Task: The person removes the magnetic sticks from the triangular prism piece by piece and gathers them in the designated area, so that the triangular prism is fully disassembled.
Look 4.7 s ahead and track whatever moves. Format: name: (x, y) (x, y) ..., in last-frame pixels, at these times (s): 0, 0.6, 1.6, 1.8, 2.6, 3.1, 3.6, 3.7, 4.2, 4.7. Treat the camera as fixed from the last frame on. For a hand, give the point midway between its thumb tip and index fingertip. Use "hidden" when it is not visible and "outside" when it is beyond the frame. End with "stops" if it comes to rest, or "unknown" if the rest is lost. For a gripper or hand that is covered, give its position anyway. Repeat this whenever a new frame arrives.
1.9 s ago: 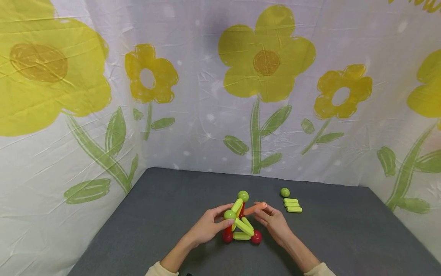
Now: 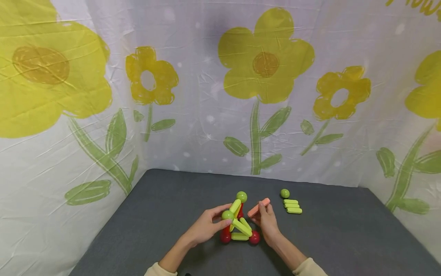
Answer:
long pink magnetic stick: (258, 207) (272, 208) (293, 211) (294, 212) (294, 214) (290, 213) stops
right hand: (253, 202) (271, 200) (293, 205) (295, 208) (297, 213) (301, 212) (288, 203) (284, 202) (264, 195) (243, 188)

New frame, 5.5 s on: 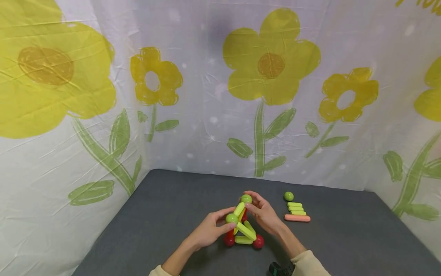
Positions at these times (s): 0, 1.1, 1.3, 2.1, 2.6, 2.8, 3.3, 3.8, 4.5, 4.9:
green magnetic ball: (246, 200) (247, 198) (247, 197) (259, 193) (282, 191) (290, 190) (306, 193) (306, 198) (299, 197) (298, 197)
right hand: (239, 198) (240, 196) (242, 194) (255, 190) (277, 186) (285, 186) (301, 189) (302, 193) (295, 193) (296, 192)

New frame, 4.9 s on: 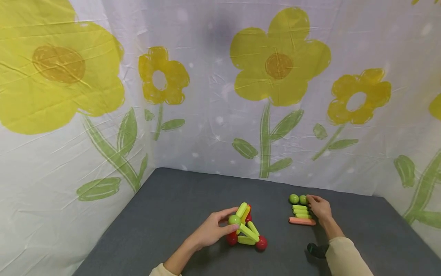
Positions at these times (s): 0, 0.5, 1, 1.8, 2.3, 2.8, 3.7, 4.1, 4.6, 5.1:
long lime magnetic stick: (249, 232) (249, 232) (249, 232) (249, 232) (248, 232) (248, 232) (255, 221) (266, 216) (287, 218) (299, 222)
right hand: (302, 195) (309, 197) (309, 195) (260, 214) (239, 231) (240, 232) (247, 220) (258, 211) (282, 207) (297, 209)

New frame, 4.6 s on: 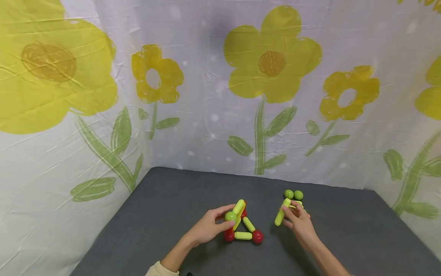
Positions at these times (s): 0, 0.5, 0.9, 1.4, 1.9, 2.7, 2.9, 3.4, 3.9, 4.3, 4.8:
long lime magnetic stick: (283, 212) (294, 216) (303, 218) (301, 221) (301, 220) (296, 221) (293, 220) (289, 220) (290, 219) stops
right hand: (278, 202) (291, 204) (303, 210) (304, 217) (302, 219) (300, 221) (298, 221) (294, 222) (293, 223) (297, 225) (302, 221)

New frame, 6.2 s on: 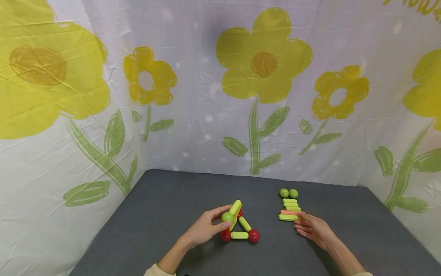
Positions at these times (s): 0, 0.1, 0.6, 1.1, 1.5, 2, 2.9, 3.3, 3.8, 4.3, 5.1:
short lime magnetic stick: (236, 207) (236, 207) (236, 207) (236, 207) (236, 207) (236, 207) (235, 206) (237, 205) (238, 206) (243, 203) (279, 209)
left hand: (227, 211) (228, 211) (227, 211) (227, 212) (227, 211) (226, 210) (226, 212) (226, 211) (226, 211) (226, 211) (225, 228)
right hand: (292, 212) (293, 212) (296, 211) (283, 206) (255, 204) (236, 203) (230, 204) (231, 203) (233, 202) (240, 199) (276, 205)

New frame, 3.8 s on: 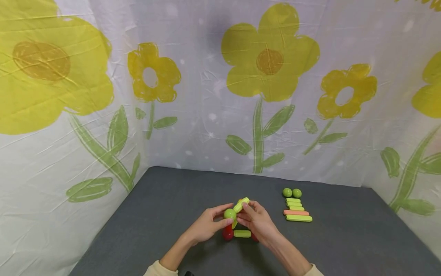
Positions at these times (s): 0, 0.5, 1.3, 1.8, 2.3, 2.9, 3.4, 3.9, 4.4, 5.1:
short lime magnetic stick: (241, 205) (246, 202) (283, 209) (294, 216) (303, 222) (303, 223) stops
left hand: (229, 209) (229, 210) (228, 227) (227, 230) (226, 232) (226, 228) (226, 223) stops
right hand: (236, 201) (243, 198) (279, 205) (287, 209) (300, 219) (301, 220) (302, 221) (303, 215) (267, 202) (235, 203)

